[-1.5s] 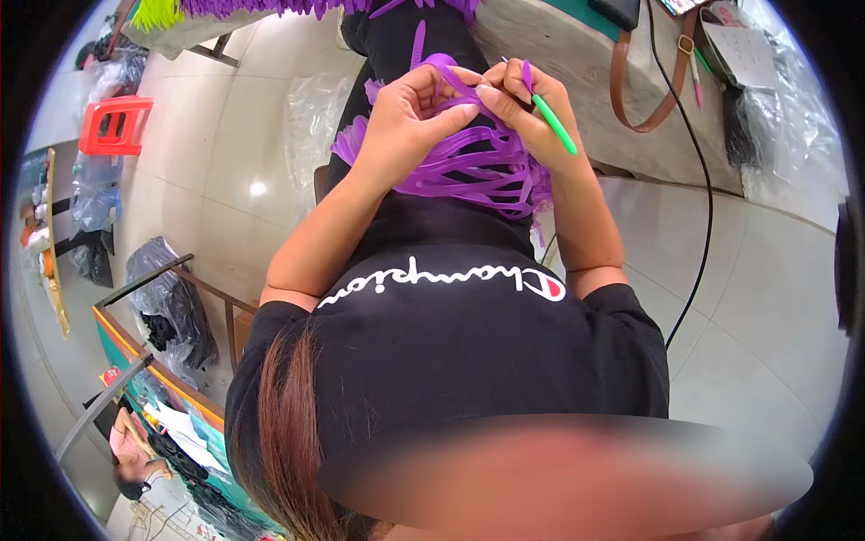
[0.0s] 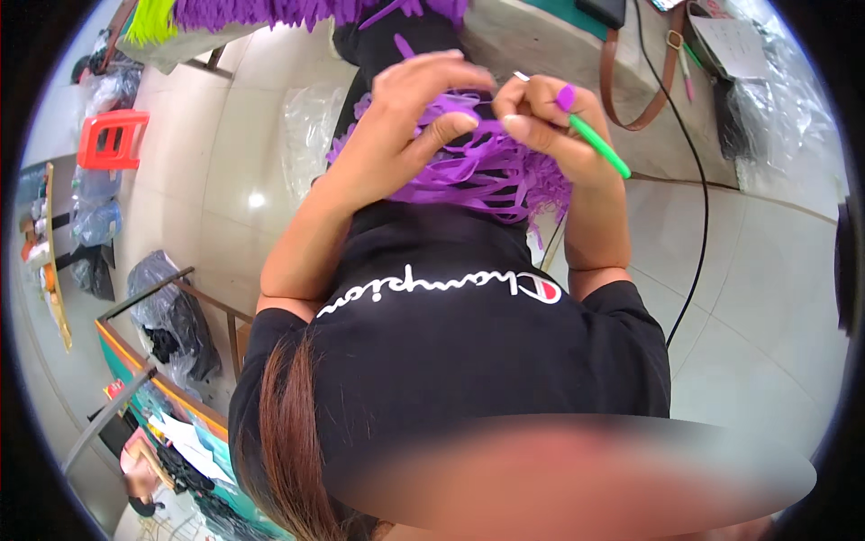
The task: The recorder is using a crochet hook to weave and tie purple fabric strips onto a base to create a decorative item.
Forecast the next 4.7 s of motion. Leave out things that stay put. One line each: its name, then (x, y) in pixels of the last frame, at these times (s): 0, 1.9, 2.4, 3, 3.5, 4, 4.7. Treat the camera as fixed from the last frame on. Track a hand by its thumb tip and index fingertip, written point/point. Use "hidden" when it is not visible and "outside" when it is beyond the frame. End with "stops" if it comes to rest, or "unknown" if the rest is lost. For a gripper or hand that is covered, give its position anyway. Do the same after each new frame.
green-handled crochet hook: (588, 135) hidden outside (561, 86) (544, 162) (547, 164) (537, 174)
pink-handled scissors: hidden outside outside (494, 77) (498, 164) (505, 166) (495, 163)
purple slotted fabric strip: (489, 124) hidden (447, 86) (445, 86) (463, 90) (472, 93) (472, 98)
left hand: (479, 120)/(468, 85) (438, 113)/(442, 119) (432, 93)/(430, 97) (427, 90)/(434, 87) (448, 110)/(453, 100) (455, 110)/(460, 100) (458, 114)/(463, 102)

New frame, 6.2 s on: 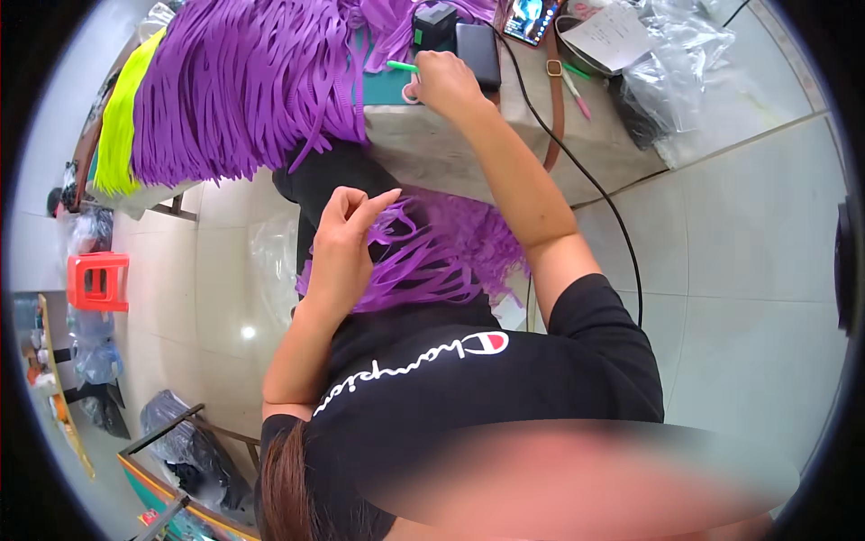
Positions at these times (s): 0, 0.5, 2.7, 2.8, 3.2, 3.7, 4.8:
green-handled crochet hook: (404, 66) (335, 207) hidden hidden (333, 148) (384, 181) (457, 170)
bundle of purple fabric strips: (426, 268) (426, 268) (426, 268) (426, 268) (383, 263) (358, 268) (382, 245)
purple slotted fabric strip: (395, 216) hidden (286, 16) hidden hidden hidden hidden
left hand: (368, 219)/(392, 193) (411, 253)/(424, 239) (212, 117)/(207, 109) (215, 139)/(204, 133) (316, 266)/(311, 275) (294, 261)/(309, 249) (370, 223)/(369, 203)
right hand: (408, 82)/(424, 78) (360, 217)/(358, 231) outside outside (327, 176)/(321, 158) (364, 196)/(369, 193) (432, 183)/(423, 182)

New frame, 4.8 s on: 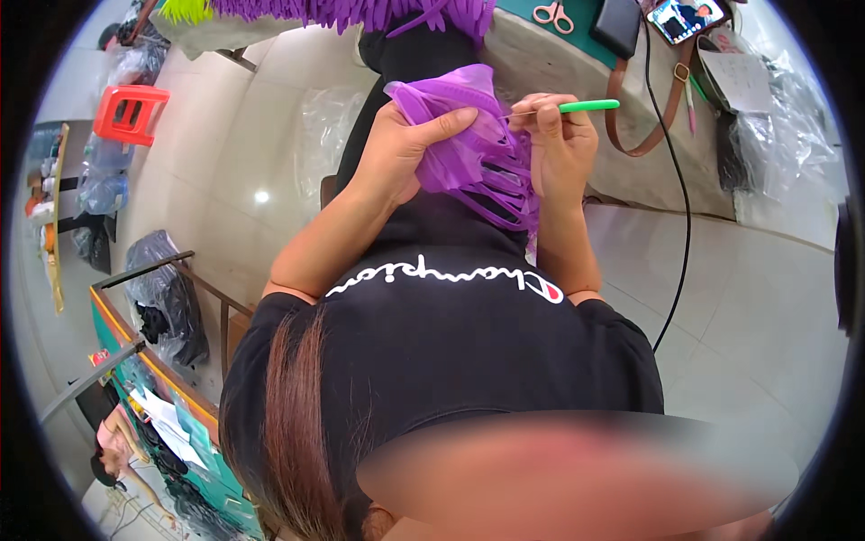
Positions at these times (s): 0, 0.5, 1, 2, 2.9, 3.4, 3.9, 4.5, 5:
green-handled crochet hook: (576, 107) (564, 119) (617, 57) (526, 130) (733, 213) (657, 144) (535, 87) (554, 126) (555, 132)
bundle of purple fabric strips: (466, 142) (467, 149) (476, 180) (470, 148) (503, 136) (509, 147) (509, 168) stops
purple slotted fabric strip: hidden hidden hidden hidden (612, 140) (564, 70) (468, 87) hidden hidden
left hand: (470, 113)/(472, 96) (472, 113)/(474, 103) (489, 193)/(500, 185) (467, 88)/(468, 98) (431, 87)/(417, 47) (467, 152)/(487, 110) (504, 159)/(503, 150) (476, 124)/(485, 141) (479, 121)/(493, 102)
right hand: (548, 106)/(536, 102) (529, 108)/(523, 104) (586, 43)/(582, 46) (505, 122)/(507, 116) (737, 191)/(728, 183) (613, 95)/(626, 117) (463, 58)/(507, 75) (505, 119)/(539, 122) (506, 136)/(541, 129)

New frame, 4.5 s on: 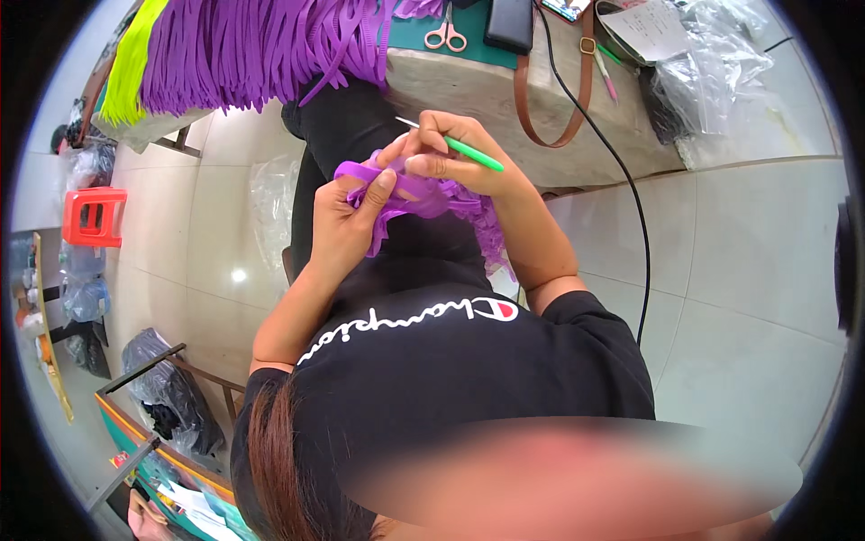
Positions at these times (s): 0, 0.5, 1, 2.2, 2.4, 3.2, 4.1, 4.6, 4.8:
green-handled crochet hook: (462, 149) (465, 154) (469, 167) (442, 142) (463, 136) (520, 147) (428, 122) (442, 176) (434, 188)
bundle of purple fabric strips: (422, 197) (424, 198) (415, 199) (387, 196) (387, 190) (374, 179) (385, 180) (375, 189) (372, 192)
left hand: (387, 172)/(403, 184) (390, 168)/(401, 144) (385, 167)/(397, 157) (342, 145)/(374, 133) (321, 149)/(356, 129) (284, 142)/(318, 120) (368, 166)/(366, 148) (351, 151)/(359, 159) (352, 152)/(358, 163)
right hand: (413, 158)/(448, 150) (420, 173)/(452, 155) (413, 175)/(449, 166) (399, 147)/(429, 148) (415, 143)/(449, 142) (508, 129)/(519, 128) (362, 120)/(403, 114) (395, 160)/(407, 150) (384, 189)/(403, 173)

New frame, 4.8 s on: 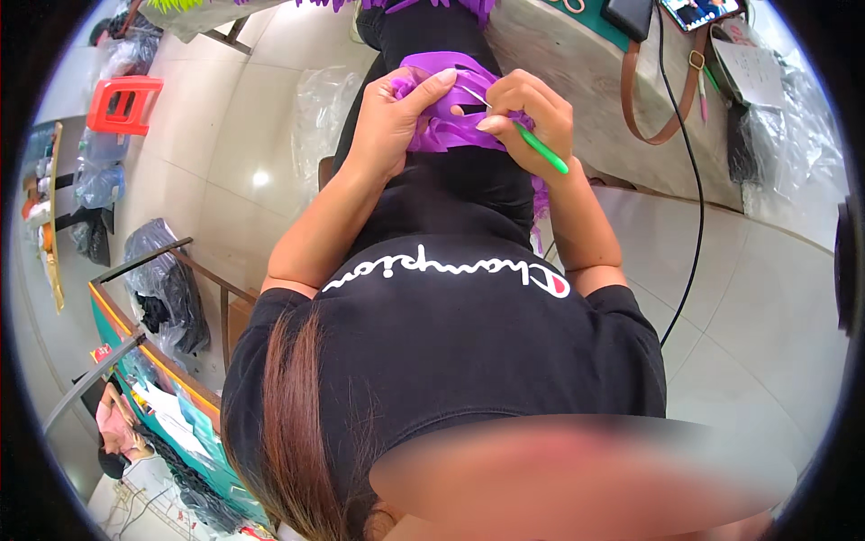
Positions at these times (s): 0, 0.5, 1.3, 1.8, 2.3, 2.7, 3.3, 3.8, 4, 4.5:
green-handled crochet hook: (530, 139) (520, 137) (538, 95) (579, 91) (753, 89) (627, 35) outside outside outside (527, 48)
bundle of purple fabric strips: (457, 122) (452, 120) (476, 126) (480, 119) (480, 117) (524, 131) (505, 133) (506, 80) (467, 71) (482, 103)
purple slotted fabric strip: hidden hidden (448, 63) (476, 51) (647, 64) outside outside outside hidden hidden
left hand: (448, 73)/(449, 86) (445, 71)/(446, 87) (468, 95)/(461, 85) (463, 90)/(458, 88) (436, 106)/(421, 101) (513, 124)/(481, 101) (460, 84)/(466, 88) outside (391, 19)/outside (439, 62)/(445, 15)
right hand: (475, 122)/(500, 112) (464, 119)/(493, 110) (480, 81)/(518, 87) (523, 74)/(556, 81) (750, 41)/(741, 24) outside/(588, 5) outside unknown

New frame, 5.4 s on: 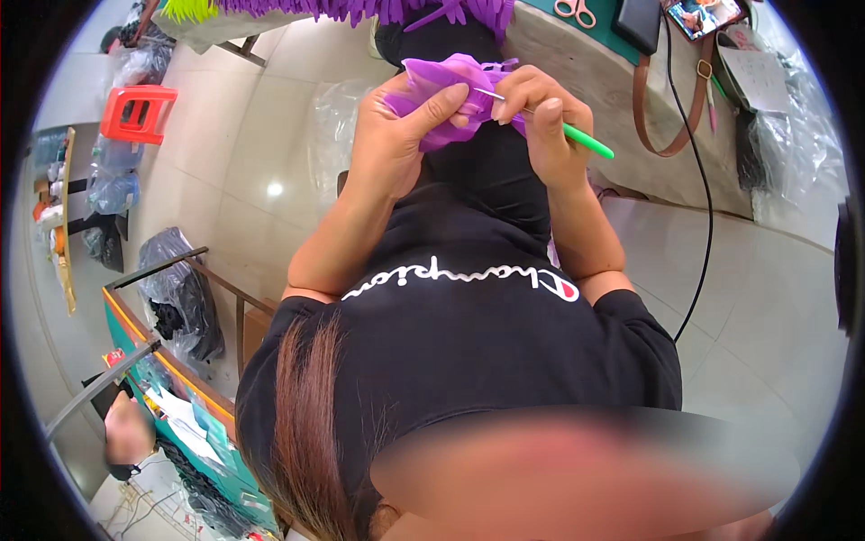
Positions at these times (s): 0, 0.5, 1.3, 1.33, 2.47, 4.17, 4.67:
green-handled crochet hook: (573, 134) (567, 132) (528, 162) (527, 161) (725, 181) hidden hidden
bundle of purple fabric strips: (449, 103) (458, 97) (454, 133) (454, 133) (485, 127) (485, 117) (469, 104)
left hand: (456, 87)/(463, 77) (467, 96)/(468, 78) (448, 68)/(453, 82) (447, 68)/(452, 82) (424, 67)/(409, 34) (425, 78)/(427, 86) (343, 87)/(345, 87)
right hand: (552, 108)/(503, 108) (534, 83)/(504, 110) (472, 132)/(486, 118) (471, 132)/(485, 118) (730, 127)/(728, 134) unknown

